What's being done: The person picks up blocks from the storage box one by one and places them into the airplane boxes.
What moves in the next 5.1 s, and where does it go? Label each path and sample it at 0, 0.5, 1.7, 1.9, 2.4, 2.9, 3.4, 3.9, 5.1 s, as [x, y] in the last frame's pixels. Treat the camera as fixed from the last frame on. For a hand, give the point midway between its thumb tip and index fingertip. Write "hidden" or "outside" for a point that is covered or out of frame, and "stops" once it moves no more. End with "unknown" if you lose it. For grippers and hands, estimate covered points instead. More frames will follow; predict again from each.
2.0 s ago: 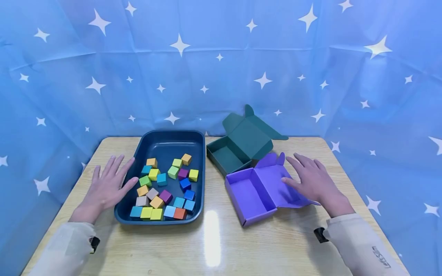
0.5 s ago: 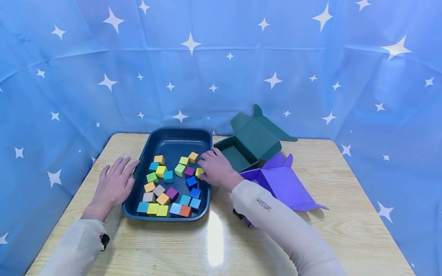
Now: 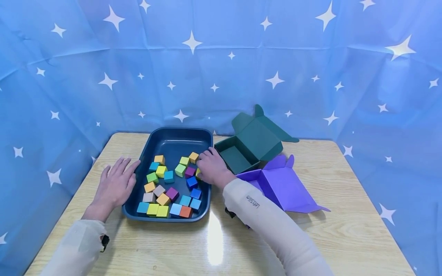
yellow block: [198, 173] [197, 173] [225, 147] [224, 148] [222, 150] stops
right hand: [203, 172] [204, 172] [230, 147] [229, 147] [228, 149] [229, 151] [230, 150] [228, 148] [194, 182]

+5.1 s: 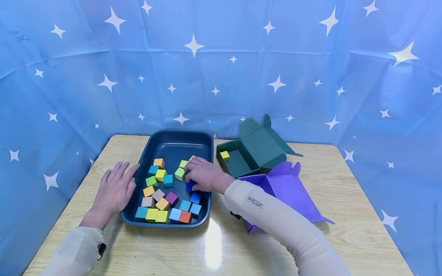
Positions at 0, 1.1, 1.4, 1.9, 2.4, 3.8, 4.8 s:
dark blue block: [191, 186] [191, 182] [200, 169] [228, 152] [236, 153] [232, 155] [232, 155]
right hand: [194, 187] [194, 183] [204, 170] [232, 152] [240, 153] [236, 151] [197, 173]

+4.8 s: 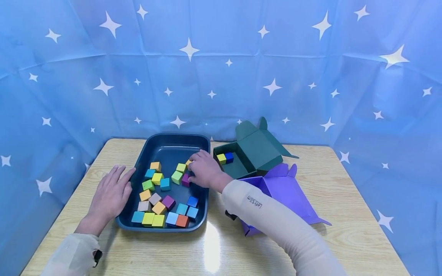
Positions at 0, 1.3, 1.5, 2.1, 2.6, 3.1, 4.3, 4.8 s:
purple block: [186, 180] [187, 177] [194, 168] [233, 148] [236, 152] [235, 154] stops
right hand: [194, 176] [193, 178] [199, 169] [237, 149] [240, 152] [241, 155] [232, 175] [236, 181]

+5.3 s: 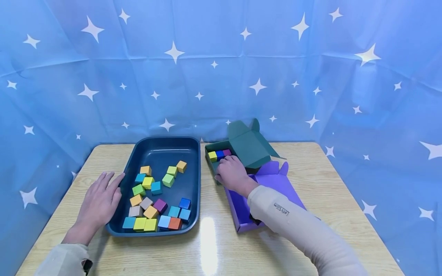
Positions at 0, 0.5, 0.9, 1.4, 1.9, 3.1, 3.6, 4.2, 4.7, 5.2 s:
purple cardboard box: [262, 195] [262, 195] [264, 196] [274, 193] [288, 189] stops
right hand: [223, 178] [220, 183] [228, 196] [242, 192] [254, 189] [227, 177] [226, 180] [189, 167] [174, 171] [173, 177]

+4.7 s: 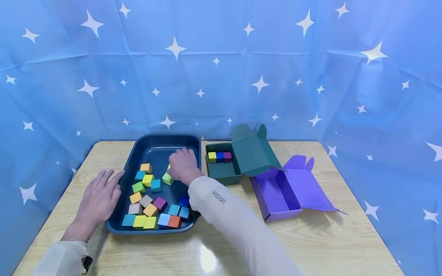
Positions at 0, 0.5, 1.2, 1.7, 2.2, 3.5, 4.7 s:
light green block: [167, 179] [165, 178] [167, 175] [191, 163] [212, 154] [212, 162] hidden
left hand: [125, 178] [125, 178] [125, 178] [127, 176] [132, 171] unknown
right hand: [174, 169] [173, 175] [175, 176] [199, 165] [218, 154] [218, 162] [203, 152]

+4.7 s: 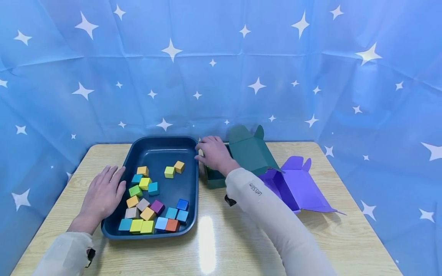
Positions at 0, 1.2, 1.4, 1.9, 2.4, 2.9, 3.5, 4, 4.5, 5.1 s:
pale yellow-green block: [169, 172] [168, 174] [168, 172] [165, 171] [177, 159] [207, 152] [220, 161] [218, 163] stops
right hand: [201, 154] [172, 167] [172, 170] [171, 172] [182, 159] [210, 152] [224, 160] [222, 163] [221, 163] [216, 155]

